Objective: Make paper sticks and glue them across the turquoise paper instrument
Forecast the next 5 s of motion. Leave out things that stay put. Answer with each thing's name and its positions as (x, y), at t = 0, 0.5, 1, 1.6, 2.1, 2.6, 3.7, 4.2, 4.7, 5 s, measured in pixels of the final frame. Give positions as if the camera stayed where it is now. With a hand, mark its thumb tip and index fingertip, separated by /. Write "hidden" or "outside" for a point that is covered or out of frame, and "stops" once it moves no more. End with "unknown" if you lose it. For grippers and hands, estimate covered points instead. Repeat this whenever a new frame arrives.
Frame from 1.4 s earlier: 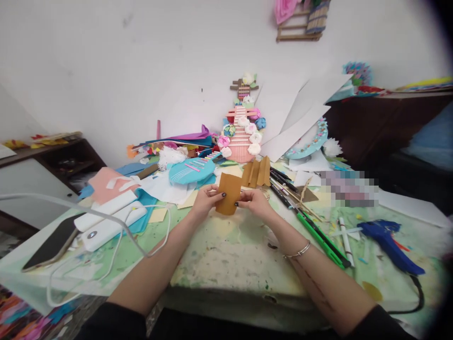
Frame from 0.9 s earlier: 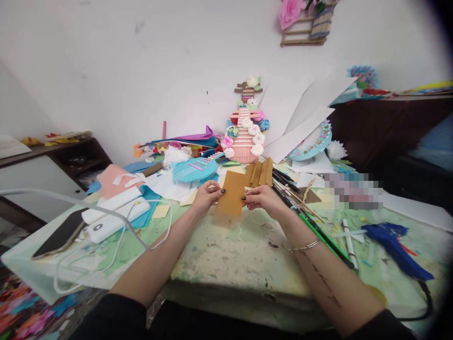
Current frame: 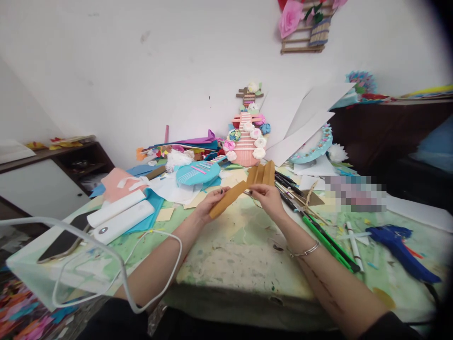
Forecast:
brown paper piece: (229, 199) (233, 201) (237, 207) (243, 213) stops
left hand: (227, 192)/(230, 190) (232, 200)/(235, 198) (233, 205)/(234, 201) (231, 208)/(240, 210) (240, 225)/(243, 223) (237, 224)/(234, 223) (238, 222)/(246, 225) (241, 222)/(241, 227) (237, 219)/(233, 222) (233, 219)/(229, 222)
right hand: (251, 192)/(249, 189) (248, 194)/(247, 196) (253, 205)/(249, 203) (260, 219)/(258, 221) (260, 219)/(258, 222) (259, 218)/(260, 220) (263, 222)/(255, 223) (254, 219)/(254, 223) (257, 217)/(261, 222) (260, 217)/(262, 221)

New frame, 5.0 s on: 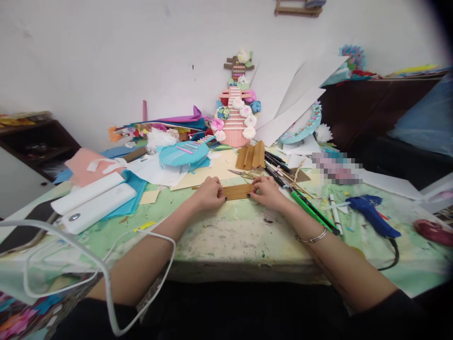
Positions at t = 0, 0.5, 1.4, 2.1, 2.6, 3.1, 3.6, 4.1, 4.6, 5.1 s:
left hand: (224, 198)/(220, 201) (223, 197)/(233, 202) (224, 195)/(221, 199) (224, 199)/(227, 200) (226, 196)/(223, 201) (222, 196)/(220, 197) (220, 197)/(225, 197) (221, 196)/(222, 200) (221, 194)/(220, 196) (222, 195)/(223, 195)

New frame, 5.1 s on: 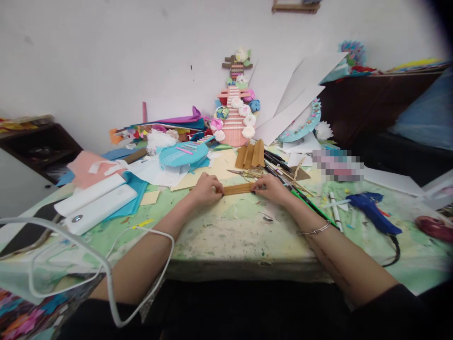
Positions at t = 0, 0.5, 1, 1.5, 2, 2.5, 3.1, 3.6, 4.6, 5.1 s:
left hand: (222, 194)/(223, 195) (222, 193)/(222, 197) (219, 194)/(221, 194) (206, 195)/(219, 196) (218, 193)/(219, 194) (220, 192)/(219, 194) (220, 193)/(223, 192) (223, 195)/(227, 196) (221, 192)/(225, 192) (223, 191)/(225, 193)

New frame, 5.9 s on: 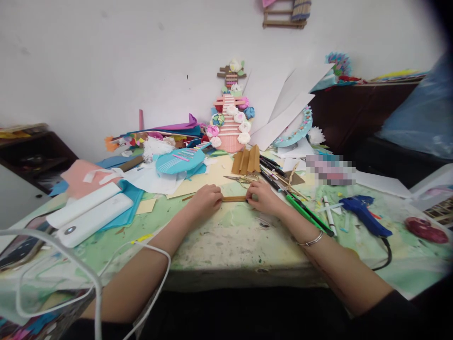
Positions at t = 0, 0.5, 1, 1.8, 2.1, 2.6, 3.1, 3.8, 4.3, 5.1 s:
brown paper piece: (234, 199) (233, 199) (235, 199) (236, 192) (239, 192) (238, 193) (239, 191) (239, 191) (229, 191) (236, 214)
left hand: (220, 200)/(220, 204) (217, 199)/(220, 199) (218, 198)/(225, 200) (220, 192)/(223, 196) (224, 194)/(229, 195) (224, 197)/(228, 198) (226, 197)/(229, 199) (225, 194)/(230, 191) (220, 180)/(219, 182) (234, 195)/(232, 188)
right hand: (249, 199)/(248, 201) (248, 199)/(247, 199) (248, 200)/(246, 201) (249, 187)/(250, 189) (250, 187)/(248, 185) (251, 191)/(247, 187) (253, 187)/(248, 186) (253, 190)/(252, 188) (242, 204)/(241, 201) (236, 212)/(241, 219)

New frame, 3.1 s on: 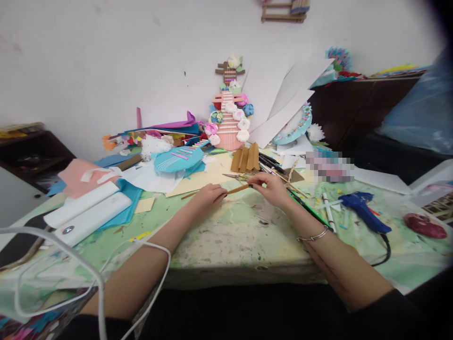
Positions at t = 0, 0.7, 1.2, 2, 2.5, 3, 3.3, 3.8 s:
brown paper piece: (238, 189) (238, 188) (228, 189) (235, 212) (248, 216) (239, 209) (239, 209) (234, 216)
left hand: (225, 195)/(228, 197) (224, 192)/(229, 189) (219, 178)/(217, 180) (233, 193)/(231, 186) (237, 211)/(238, 212) (233, 210)/(232, 209) (229, 204)/(233, 207) (226, 201)/(229, 207)
right hand: (252, 184)/(247, 184) (253, 188)/(252, 186) (241, 202)/(240, 199) (235, 210)/(240, 217) (248, 216)/(250, 219) (246, 209)/(244, 212) (249, 209)/(245, 214) (240, 219)/(238, 224)

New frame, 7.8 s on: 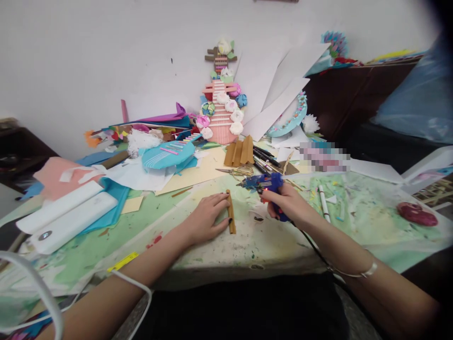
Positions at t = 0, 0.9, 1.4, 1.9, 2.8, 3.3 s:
blue hot glue gun: (269, 187) (252, 188) stops
right hand: (262, 193)/(267, 203) (249, 194)/(254, 202) (247, 194)/(255, 202) (248, 195)/(255, 203) (249, 200)/(256, 208) (247, 197)/(252, 204)

